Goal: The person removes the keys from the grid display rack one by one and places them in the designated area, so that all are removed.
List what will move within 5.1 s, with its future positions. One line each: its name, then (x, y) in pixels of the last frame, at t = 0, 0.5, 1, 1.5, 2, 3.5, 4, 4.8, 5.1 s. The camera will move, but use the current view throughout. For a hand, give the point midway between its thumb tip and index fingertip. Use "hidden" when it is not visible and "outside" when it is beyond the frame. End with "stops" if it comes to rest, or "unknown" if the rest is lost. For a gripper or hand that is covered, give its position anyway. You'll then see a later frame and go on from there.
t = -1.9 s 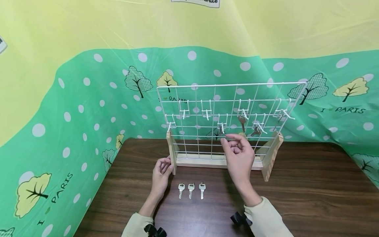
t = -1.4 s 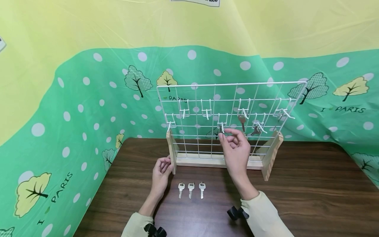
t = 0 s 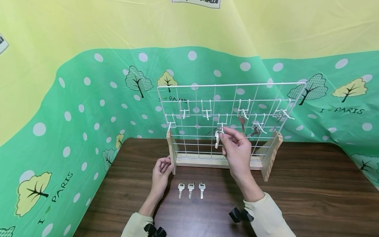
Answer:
silver key with small ring: (217, 138) (219, 139) (220, 140) (221, 142) (221, 147) (222, 164) (222, 171) (215, 184) (214, 186)
right hand: (227, 132) (228, 135) (229, 136) (230, 137) (228, 142) (229, 159) (228, 165) (222, 178) (221, 181)

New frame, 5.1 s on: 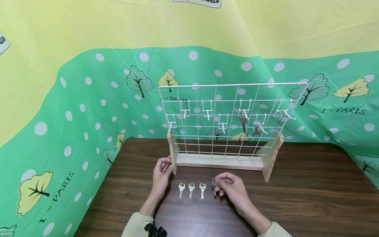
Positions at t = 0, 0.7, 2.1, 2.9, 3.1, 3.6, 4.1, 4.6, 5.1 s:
right hand: (221, 181) (219, 187) (220, 189) (220, 188) (220, 184) (223, 175) (229, 163) (240, 149) (251, 135)

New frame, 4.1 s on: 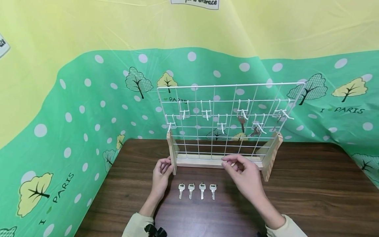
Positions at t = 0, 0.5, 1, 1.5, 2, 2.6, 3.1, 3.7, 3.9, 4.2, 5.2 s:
silver key with small ring: (242, 122) (242, 122) (242, 122) (242, 122) (242, 122) (241, 120) (240, 124) (242, 125) (243, 125) (244, 128) (238, 155)
right hand: (229, 163) (239, 149) (250, 135) (255, 124) (251, 119) (249, 118) (249, 120) (252, 122) (254, 122) (255, 123) (246, 148)

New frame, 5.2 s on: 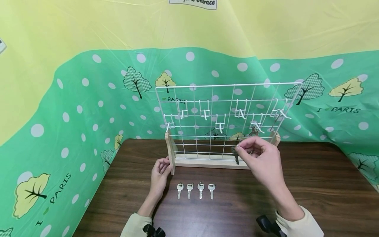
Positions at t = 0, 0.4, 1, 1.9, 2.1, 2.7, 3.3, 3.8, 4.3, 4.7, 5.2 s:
silver key with small ring: (236, 155) (234, 162) (231, 175) (226, 185) (224, 187) (223, 190) stops
right hand: (244, 147) (242, 156) (239, 169) (233, 179) (232, 181) (231, 186) (231, 185) (231, 185) (231, 184) (233, 180) (241, 164)

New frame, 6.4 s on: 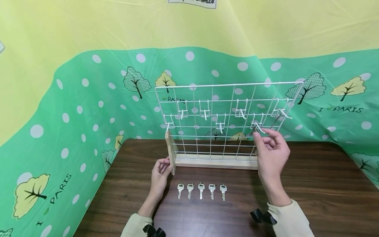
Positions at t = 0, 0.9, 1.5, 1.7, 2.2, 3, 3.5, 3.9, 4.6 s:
silver key with small ring: (255, 129) (255, 138) (253, 141) (254, 140) (256, 142) (258, 146) (254, 156) (250, 163) (242, 177)
right hand: (265, 131) (267, 134) (266, 132) (265, 134) (267, 135) (269, 141) (265, 151) (259, 158) (250, 171)

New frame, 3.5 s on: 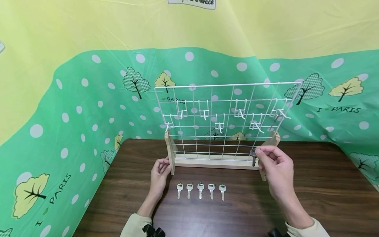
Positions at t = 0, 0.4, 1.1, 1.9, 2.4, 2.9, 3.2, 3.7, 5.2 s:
silver key with small ring: (253, 156) (249, 163) (241, 177) (234, 188) (235, 191) stops
right hand: (263, 151) (258, 158) (249, 171) (241, 184) (243, 187) (243, 188) (239, 191) (240, 190) (260, 157)

